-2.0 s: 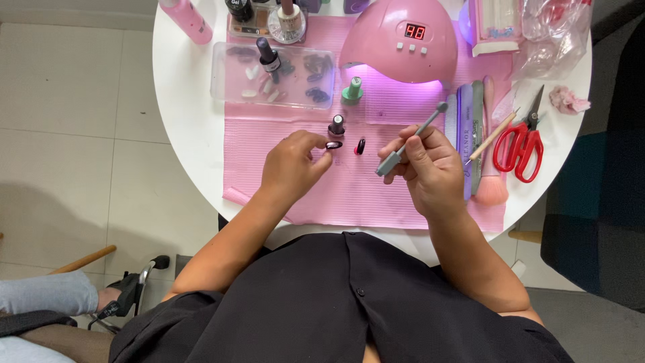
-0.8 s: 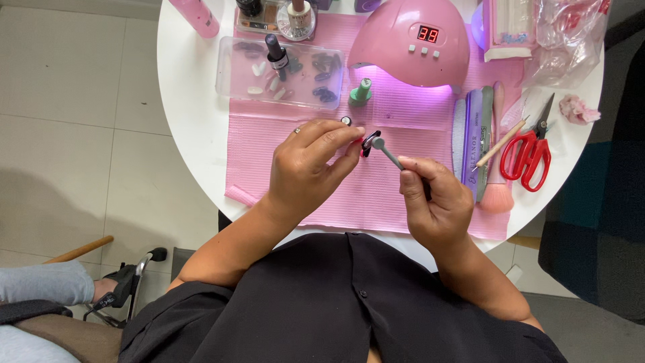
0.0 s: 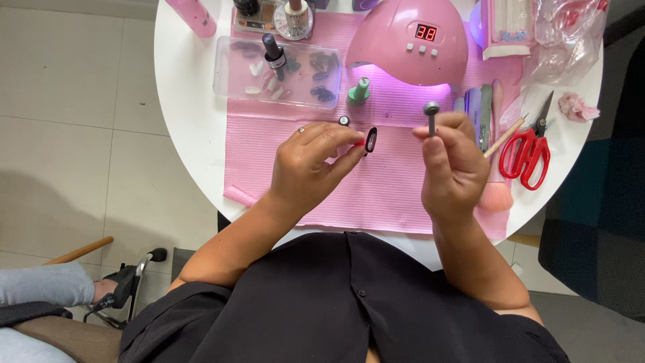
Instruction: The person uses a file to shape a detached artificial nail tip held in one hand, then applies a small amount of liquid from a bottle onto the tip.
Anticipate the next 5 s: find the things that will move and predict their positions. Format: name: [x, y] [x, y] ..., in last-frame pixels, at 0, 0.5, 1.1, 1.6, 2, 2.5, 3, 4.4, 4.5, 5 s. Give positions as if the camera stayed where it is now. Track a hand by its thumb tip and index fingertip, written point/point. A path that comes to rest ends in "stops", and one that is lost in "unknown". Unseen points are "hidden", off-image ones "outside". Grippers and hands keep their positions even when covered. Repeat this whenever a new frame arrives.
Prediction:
dark nail tip on a red stand: [371, 139] [379, 150] [382, 153] stops
grey double-ended magnet wand: [432, 136] [470, 168] [452, 176] [451, 177] [451, 174] [454, 173] [454, 175] [454, 181] [450, 183] [466, 169]
left hand: [363, 143]/[362, 139] [370, 151]/[370, 150] [370, 151]/[370, 155] stops
right hand: [433, 136]/[418, 129] [452, 169]/[457, 164] [426, 173]/[438, 166] [425, 173]/[435, 167] [427, 172]/[437, 166] [430, 170]/[440, 164] [427, 172]/[436, 166] [427, 179]/[438, 171] [419, 176]/[433, 171] [445, 166]/[447, 161]

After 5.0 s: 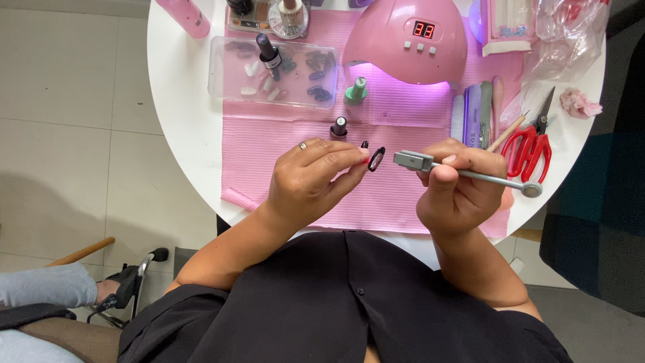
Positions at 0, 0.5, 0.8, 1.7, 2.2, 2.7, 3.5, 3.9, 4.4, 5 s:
dark nail tip on a red stand: [376, 159] [366, 144] [361, 143] stops
grey double-ended magnet wand: [465, 173] [445, 167] [405, 164] [394, 169] [394, 168] [400, 163] [396, 169] [394, 170] [394, 170] [400, 166]
left hand: [364, 158]/[365, 161] [355, 145]/[357, 144] [351, 142]/[351, 140] stops
right hand: [444, 171]/[445, 165] [419, 172]/[417, 164] [378, 164]/[381, 146] [376, 168]/[374, 150] [378, 166]/[375, 148] [382, 163]/[381, 145] [379, 168]/[376, 150] [377, 168]/[375, 153] [377, 170]/[374, 152] [385, 164]/[382, 147]

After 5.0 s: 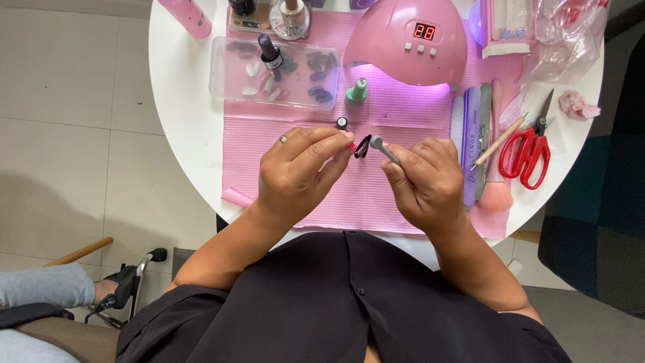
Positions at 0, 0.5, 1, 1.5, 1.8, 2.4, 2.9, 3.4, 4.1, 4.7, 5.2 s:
left hand: [350, 142]/[352, 140] [355, 150]/[357, 148] [358, 155]/[357, 149] [358, 154]/[357, 151] [357, 154]/[359, 150] [357, 153]/[359, 151] [355, 149]/[357, 148] [354, 150]/[358, 148] [348, 147]/[357, 146] stops
right hand: [387, 164]/[384, 146] [388, 158]/[386, 143] [388, 169]/[384, 151] [390, 164]/[386, 148] [383, 170]/[379, 152] [391, 163]/[387, 146] [393, 160]/[392, 145] [393, 164]/[390, 148] [384, 173]/[381, 157] stops

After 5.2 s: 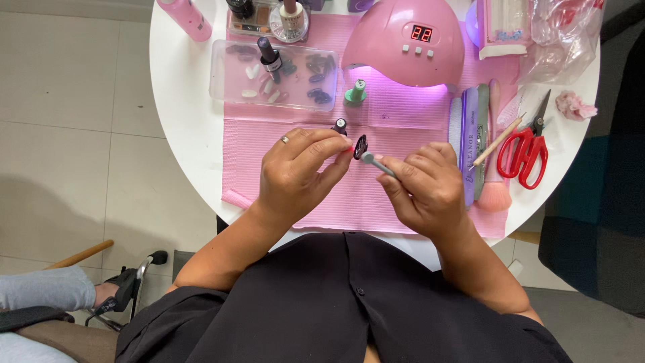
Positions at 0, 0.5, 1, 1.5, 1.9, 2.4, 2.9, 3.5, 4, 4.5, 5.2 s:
grey double-ended magnet wand: [397, 177] [394, 183] [397, 181] [400, 175] [396, 176] [396, 176] [399, 175] [399, 175] [406, 167] [408, 157] [406, 158]
left hand: [348, 146]/[350, 146] [355, 147]/[352, 147] [353, 151]/[352, 150] stops
right hand: [383, 175]/[379, 160] [379, 182]/[372, 167] [380, 182]/[375, 164] [384, 172]/[379, 155] [379, 175]/[374, 158] [377, 176]/[372, 156] [380, 176]/[377, 156] [379, 173]/[376, 153] [389, 168]/[384, 149] [391, 156]/[390, 139] [388, 156]/[385, 140]

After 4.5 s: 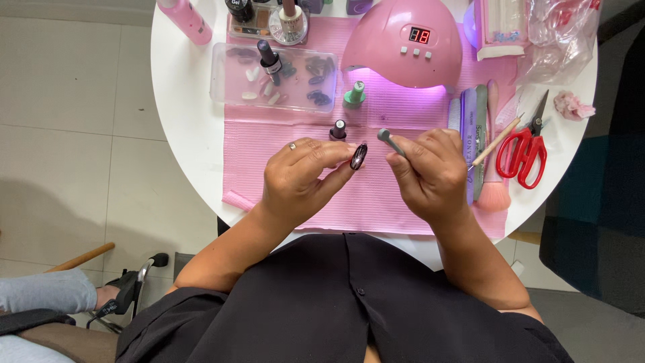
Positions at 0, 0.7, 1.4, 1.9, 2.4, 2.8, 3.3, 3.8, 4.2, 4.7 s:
grey double-ended magnet wand: [406, 157] [405, 158] [399, 182] [399, 183] [402, 181] [402, 166] [400, 163] [408, 156] [406, 164] [409, 164]
right hand: [389, 157]/[388, 139] [387, 157]/[384, 140] [384, 181]/[379, 162] [382, 181]/[377, 163] [387, 179]/[380, 162] [386, 166]/[383, 150] [382, 161]/[379, 144] [395, 157]/[384, 140] [389, 166]/[383, 147] [392, 165]/[387, 146]

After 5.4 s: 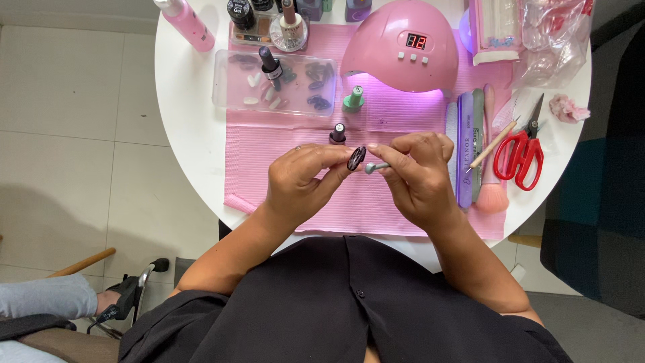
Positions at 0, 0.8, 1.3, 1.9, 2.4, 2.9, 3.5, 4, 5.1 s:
dark nail tip on a red stand: [356, 158] [357, 162] [359, 165] [361, 162] [360, 158] [357, 159] [356, 159] [356, 160] [369, 145]
grey double-ended magnet wand: [397, 165] [393, 165] [401, 165] [405, 162] [403, 158] [403, 159] [395, 170] [393, 170] [411, 159]
left hand: [358, 161]/[356, 156] [355, 163]/[353, 160] [351, 160]/[355, 159] [350, 159]/[355, 157] [355, 159]/[354, 157] [356, 160]/[355, 159] [355, 163]/[352, 162] [355, 165]/[353, 160] [370, 152]/[368, 146]
right hand: [381, 166]/[373, 145] [376, 169]/[367, 146] [391, 167]/[378, 145] [396, 167]/[385, 144] [395, 162]/[384, 139] [394, 160]/[383, 140] [380, 173]/[369, 151] [378, 172]/[368, 152] [405, 161]/[382, 150]

